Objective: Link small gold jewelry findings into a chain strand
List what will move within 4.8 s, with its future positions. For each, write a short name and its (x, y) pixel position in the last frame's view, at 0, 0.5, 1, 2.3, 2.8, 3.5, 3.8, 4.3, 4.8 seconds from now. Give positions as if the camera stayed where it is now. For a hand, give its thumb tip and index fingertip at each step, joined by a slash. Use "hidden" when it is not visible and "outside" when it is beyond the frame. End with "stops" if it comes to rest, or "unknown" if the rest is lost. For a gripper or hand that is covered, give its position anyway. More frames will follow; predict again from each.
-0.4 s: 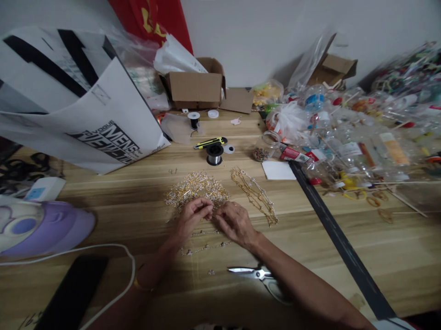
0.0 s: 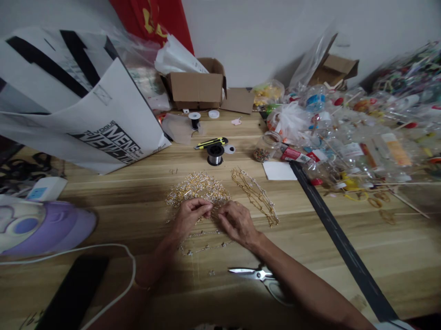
left hand: (213, 207)/(210, 208) (214, 207)/(209, 214) (213, 207)/(215, 204) (215, 210)/(221, 200) (215, 209)/(217, 203) (215, 208)/(217, 207) (215, 209)/(217, 205) (215, 209)/(216, 206) (215, 209)/(216, 209)

